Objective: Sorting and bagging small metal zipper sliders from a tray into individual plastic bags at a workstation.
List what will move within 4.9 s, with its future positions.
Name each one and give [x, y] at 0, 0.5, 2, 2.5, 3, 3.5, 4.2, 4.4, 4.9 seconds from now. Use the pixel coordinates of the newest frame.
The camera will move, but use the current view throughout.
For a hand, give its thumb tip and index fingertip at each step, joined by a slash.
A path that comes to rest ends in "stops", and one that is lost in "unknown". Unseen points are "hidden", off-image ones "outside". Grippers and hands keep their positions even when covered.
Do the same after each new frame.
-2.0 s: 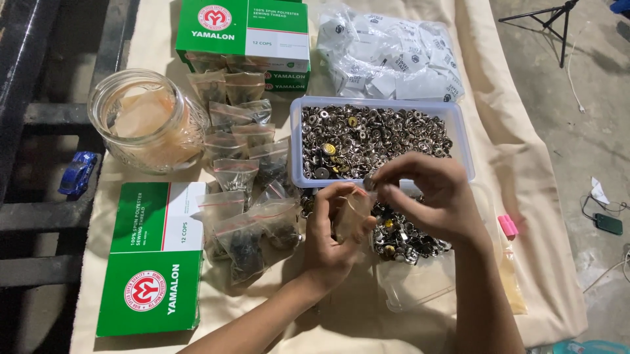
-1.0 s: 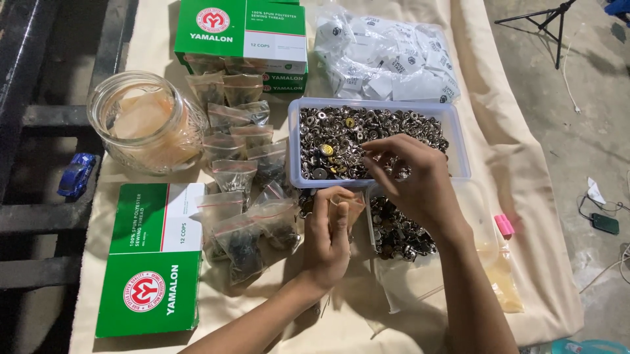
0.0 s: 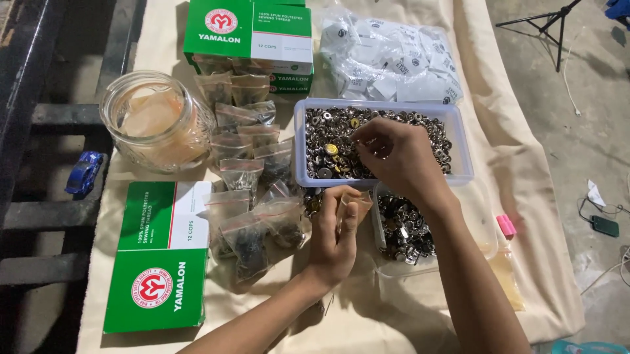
small silver metal piece: hidden [340, 145] [371, 151] [386, 159] [393, 174] [377, 196] hidden hidden hidden
left hand: [351, 206]/[359, 199] [350, 209]/[352, 192] [377, 218]/[362, 184] [382, 221]/[362, 182] [385, 221]/[361, 181] [385, 223]/[358, 184] [341, 205]/[356, 199] [345, 209]/[357, 202] [367, 215]/[356, 183]
right hand: [360, 152]/[357, 141] [350, 150]/[342, 147] [381, 157]/[373, 146] [391, 168]/[386, 152] [401, 178]/[397, 166] [387, 200]/[383, 192] [392, 159]/[390, 146] [371, 161]/[371, 143] [370, 154]/[367, 149]

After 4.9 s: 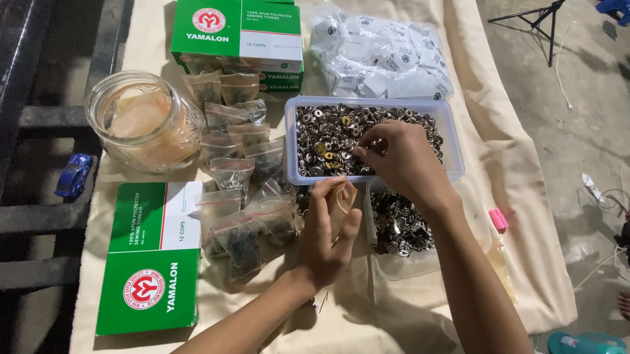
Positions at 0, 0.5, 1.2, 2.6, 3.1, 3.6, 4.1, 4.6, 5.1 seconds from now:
small silver metal piece: hidden hidden [351, 140] [366, 186] hidden hidden hidden hidden hidden
left hand: [358, 211]/[346, 180] [360, 214]/[351, 184] [357, 211]/[349, 182] [361, 208]/[350, 186] [331, 201]/[346, 185] [341, 203]/[347, 183] [341, 201]/[346, 182] [363, 208]/[347, 177] [337, 198]/[349, 175]
right hand: [361, 151]/[358, 145] [356, 143]/[351, 128] [356, 145]/[351, 140] [378, 189]/[367, 182] [381, 160]/[377, 152] [374, 165]/[370, 153] [379, 151]/[380, 147] [382, 146]/[380, 142] [379, 147]/[377, 139]

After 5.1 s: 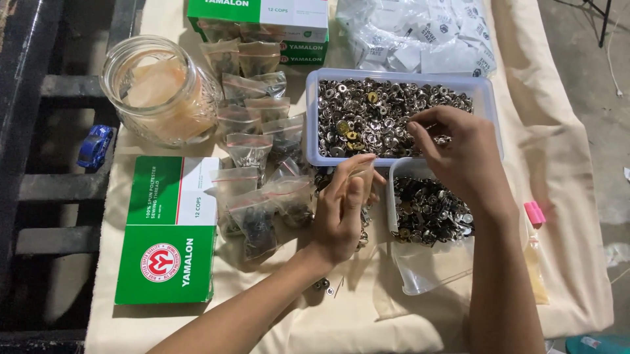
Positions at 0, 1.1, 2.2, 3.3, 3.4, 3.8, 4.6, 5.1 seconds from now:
small clear zip bag: [360, 181] [373, 188] stops
left hand: [360, 182]/[375, 158] [363, 196]/[379, 175] [371, 193]/[373, 168] [371, 194]/[375, 179] [368, 191]/[374, 176] [369, 192]/[375, 172] [370, 189]/[373, 170] [368, 189]/[371, 169]
right hand: [409, 129]/[407, 120] [398, 146]/[394, 137] [415, 128]/[416, 120] [374, 122]/[364, 118] [387, 115]/[380, 108] [359, 131]/[351, 109] [388, 143]/[391, 132] [416, 132]/[410, 118]

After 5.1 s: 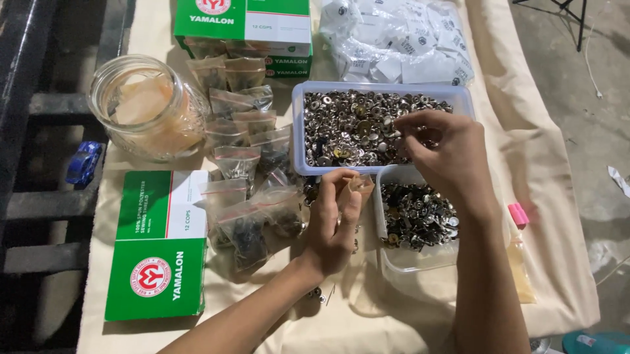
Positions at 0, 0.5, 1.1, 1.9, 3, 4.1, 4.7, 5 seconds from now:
small clear zip bag: [356, 194] [355, 193] [349, 186] stops
small silver metal piece: hidden [377, 145] [367, 164] hidden hidden hidden hidden hidden
small silver metal piece: hidden hidden hidden hidden [389, 125] [386, 125] [388, 114] [358, 167]
left hand: [353, 195]/[357, 176] [359, 197]/[357, 174] [371, 202]/[338, 158] [366, 195]/[335, 164] [332, 186]/[345, 169] [340, 187]/[345, 168] [362, 194]/[347, 167] [355, 192]/[341, 165]
right hand: [398, 138]/[392, 125] [380, 151]/[381, 139] [372, 169]/[369, 157] [372, 163]/[350, 173] [392, 139]/[388, 118] [389, 132]/[383, 118] [398, 119]/[383, 112] [369, 166]/[345, 162]

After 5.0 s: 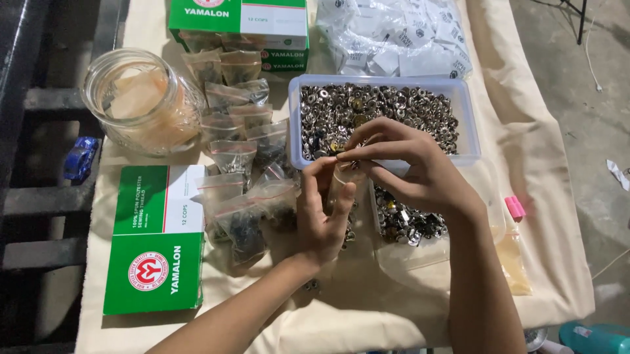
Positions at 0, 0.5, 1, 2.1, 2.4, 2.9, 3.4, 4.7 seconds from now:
small clear zip bag: [344, 185] [343, 182] [343, 183] [348, 187] [348, 186] [344, 184] [343, 186] [326, 189]
left hand: [351, 188]/[337, 162] [342, 185]/[340, 164] [337, 184]/[338, 162] [366, 190]/[339, 160] [366, 189]/[339, 160] [347, 185]/[339, 162] [350, 192]/[343, 166] [313, 191]/[338, 166]
right hand: [364, 162]/[340, 158] [381, 126]/[368, 120] [379, 136]/[378, 130] [384, 121]/[379, 113] [383, 125]/[378, 120] [388, 120]/[377, 128] [408, 121]/[409, 108] [347, 143]/[345, 136]

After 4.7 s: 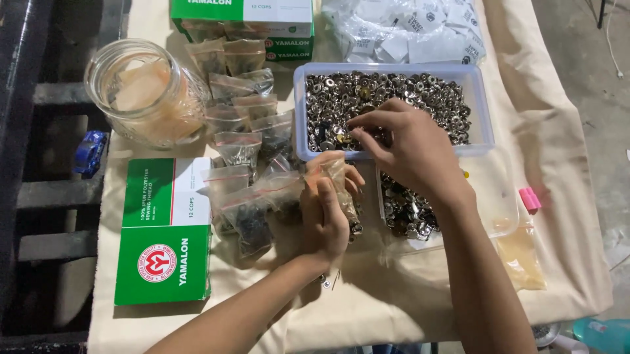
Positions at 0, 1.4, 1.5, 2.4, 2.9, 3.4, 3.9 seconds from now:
small clear zip bag: [333, 180] [348, 179] [345, 179] [347, 182] [349, 181] [366, 177] [359, 183]
left hand: [320, 182]/[345, 157] [373, 183]/[359, 159] [370, 182]/[358, 158] [364, 177]/[357, 174] [337, 174]/[361, 159] [360, 168]/[374, 159] [348, 178]/[363, 165]
right hand: [355, 133]/[352, 126] [385, 109]/[377, 110] [385, 108]/[381, 106] [387, 115]/[387, 101] [386, 118]/[385, 107] [379, 120]/[386, 105] [379, 122]/[386, 110]

